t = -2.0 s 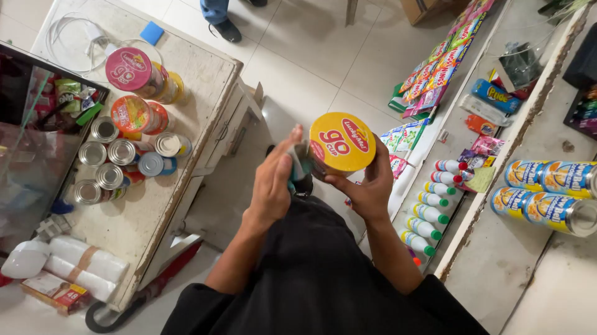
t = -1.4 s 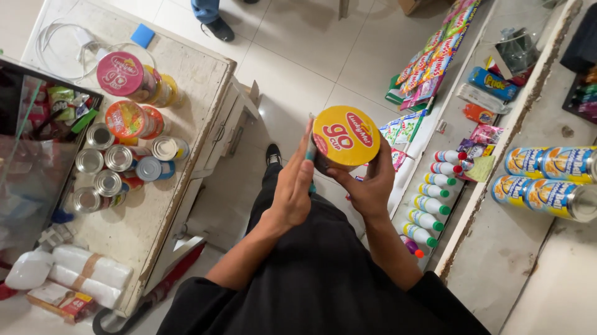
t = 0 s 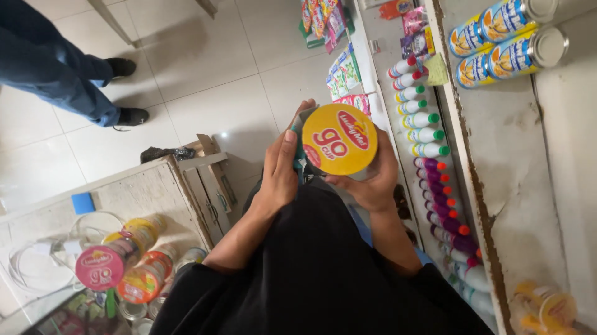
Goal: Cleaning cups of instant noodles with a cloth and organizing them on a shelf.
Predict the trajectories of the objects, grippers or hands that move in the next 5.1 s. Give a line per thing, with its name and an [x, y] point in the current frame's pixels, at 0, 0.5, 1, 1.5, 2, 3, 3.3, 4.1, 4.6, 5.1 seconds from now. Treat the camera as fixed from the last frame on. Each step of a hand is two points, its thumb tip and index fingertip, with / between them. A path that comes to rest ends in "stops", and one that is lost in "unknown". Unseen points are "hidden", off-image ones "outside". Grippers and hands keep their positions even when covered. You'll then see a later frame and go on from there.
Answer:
yellow instant noodle cup: [340, 141] [341, 140] [354, 143] [358, 139] [354, 141] [435, 217] [438, 225] [473, 214] [480, 206] [444, 192]
teal and grey cloth: [298, 144] [304, 123] [317, 131] [320, 139] [321, 127] [400, 211] [408, 213] [445, 228] [468, 218] [424, 205]
left hand: [293, 135]/[308, 104] [299, 115]/[321, 90] [316, 121]/[340, 102] [321, 126]/[341, 99] [322, 119]/[347, 97] [416, 198]/[434, 189] [427, 192]/[438, 196] [463, 210]/[467, 186] [468, 225]/[479, 193] [438, 183]/[452, 161]
right hand: [320, 180]/[360, 126] [304, 170]/[364, 135] [316, 164]/[379, 143] [324, 162]/[383, 139] [322, 171]/[379, 136] [401, 225]/[454, 231] [410, 250]/[467, 257] [424, 232]/[493, 219] [437, 220]/[505, 219] [400, 215]/[467, 200]

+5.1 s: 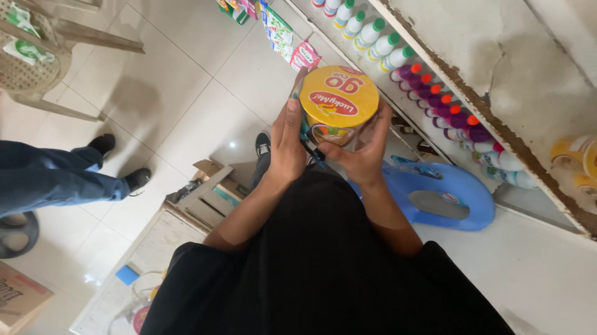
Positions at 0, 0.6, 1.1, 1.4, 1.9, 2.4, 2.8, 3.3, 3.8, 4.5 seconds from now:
yellow instant noodle cup: [338, 103] [315, 106] [353, 97] [368, 93] [384, 92] [375, 91] [370, 98] [366, 94] [384, 88] [371, 108]
teal and grey cloth: [305, 132] [279, 121] [312, 117] [334, 117] [322, 109] [344, 112] [335, 123] [338, 125] [343, 103] [339, 128]
left hand: [297, 105]/[307, 72] [272, 99]/[282, 68] [305, 120]/[305, 78] [330, 120]/[325, 85] [309, 105]/[333, 92] [348, 115]/[346, 82] [340, 104]/[342, 79] [329, 102]/[335, 72] [340, 105]/[351, 75] [325, 104]/[347, 81]
right hand: [310, 150]/[366, 96] [303, 148]/[333, 101] [353, 126]/[366, 101] [357, 125]/[380, 101] [368, 131]/[400, 86] [356, 126]/[393, 80] [363, 135]/[409, 84] [371, 130]/[415, 96] [365, 129]/[405, 87] [372, 149]/[394, 97]

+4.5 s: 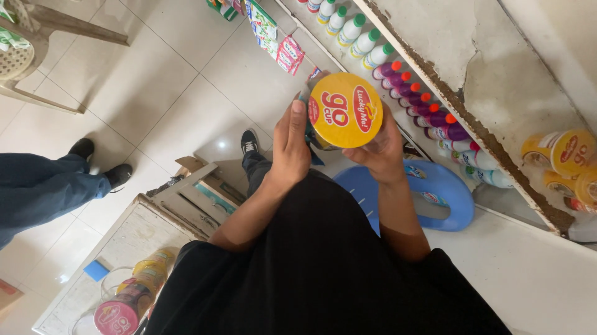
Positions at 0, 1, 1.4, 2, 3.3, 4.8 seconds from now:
yellow instant noodle cup: [344, 112] [348, 100] [357, 96] [349, 99] [363, 89] [335, 113]
teal and grey cloth: [309, 130] [310, 123] [320, 114] [312, 120] [324, 109] [313, 93]
left hand: [294, 105]/[319, 84] [302, 109]/[318, 86] [314, 113]/[322, 85] [309, 108]/[317, 82] [318, 114]/[325, 82] [301, 99]/[306, 60]
right hand: [344, 153]/[367, 102] [339, 133]/[385, 99] [341, 127]/[392, 102] [340, 132]/[390, 89] [338, 123]/[401, 82] [331, 152]/[360, 93]

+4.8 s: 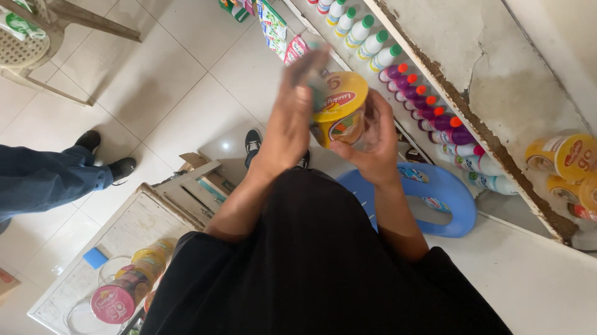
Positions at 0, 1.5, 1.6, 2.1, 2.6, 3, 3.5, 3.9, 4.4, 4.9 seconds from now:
yellow instant noodle cup: [339, 109] [359, 116] [367, 111] [370, 123] [369, 125] [367, 107] [372, 108] [371, 109] stops
teal and grey cloth: [317, 86] [351, 98] [350, 101] [365, 103] [361, 107] [355, 107] [356, 102] [356, 102] [354, 109] [350, 113]
left hand: [305, 90]/[313, 53] [338, 117]/[348, 84] [346, 129]/[356, 92] [364, 146]/[373, 104] [356, 133]/[356, 85] [341, 118]/[350, 86] [359, 131]/[363, 100] [354, 125]/[361, 87] [350, 120]/[357, 76] [347, 131]/[354, 90]
right hand: [334, 148]/[365, 91] [328, 150]/[377, 95] [335, 142]/[383, 90] [339, 135]/[389, 88] [332, 144]/[381, 94] [332, 143]/[384, 90] [335, 132]/[382, 89] [328, 131]/[374, 89] [325, 147]/[373, 92] [340, 148]/[387, 95]

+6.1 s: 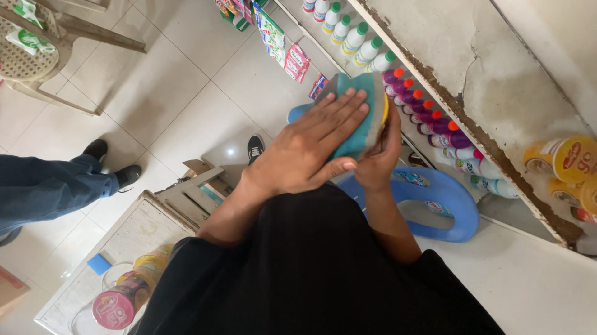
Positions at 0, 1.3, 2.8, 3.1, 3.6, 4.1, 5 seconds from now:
yellow instant noodle cup: [380, 116] [371, 122] [350, 87] [326, 86] [303, 76] [277, 71] [286, 73]
teal and grey cloth: [359, 114] [354, 108] [305, 127] [288, 135] [262, 84] [229, 57] [238, 63]
left hand: [357, 165]/[367, 106] [355, 150]/[362, 107] [281, 107]/[299, 101] [258, 89]/[291, 107] [253, 83]/[279, 91] [218, 50]/[256, 66] [229, 54]/[265, 86]
right hand: [341, 157]/[388, 98] [342, 150]/[382, 102] [328, 118]/[374, 91] [302, 119]/[349, 88] [279, 107]/[320, 69] [261, 101]/[291, 61] [276, 101]/[309, 55]

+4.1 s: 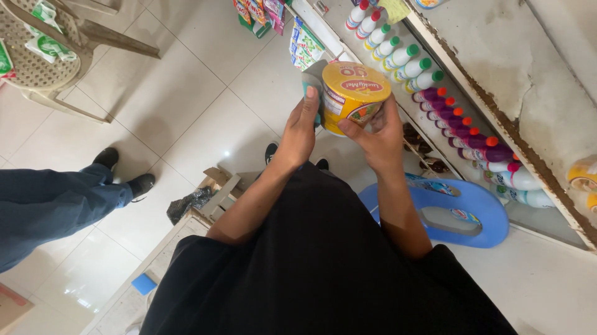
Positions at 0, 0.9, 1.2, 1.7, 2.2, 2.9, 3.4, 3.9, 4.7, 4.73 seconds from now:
yellow instant noodle cup: [353, 97] [360, 99] [365, 104] [370, 108] [370, 113] [371, 124] [376, 123] [378, 121] [394, 110] [395, 110]
teal and grey cloth: [312, 86] [322, 92] [329, 98] [335, 102] [331, 106] [334, 106] [339, 108] [344, 107] [360, 104] [361, 104]
left hand: [313, 82]/[330, 91] [324, 86]/[340, 112] [332, 91]/[345, 126] [338, 97]/[350, 129] [332, 106]/[347, 117] [336, 107]/[353, 123] [344, 111]/[359, 117] [354, 115]/[368, 132] [382, 113]/[372, 100] [386, 112]/[374, 100]
right hand: [334, 127]/[366, 87] [350, 126]/[385, 82] [355, 131]/[389, 87] [361, 134]/[393, 90] [360, 139]/[391, 94] [362, 154]/[393, 107] [365, 153]/[395, 110] [364, 147]/[398, 107] [368, 141]/[425, 100] [371, 140]/[427, 101]

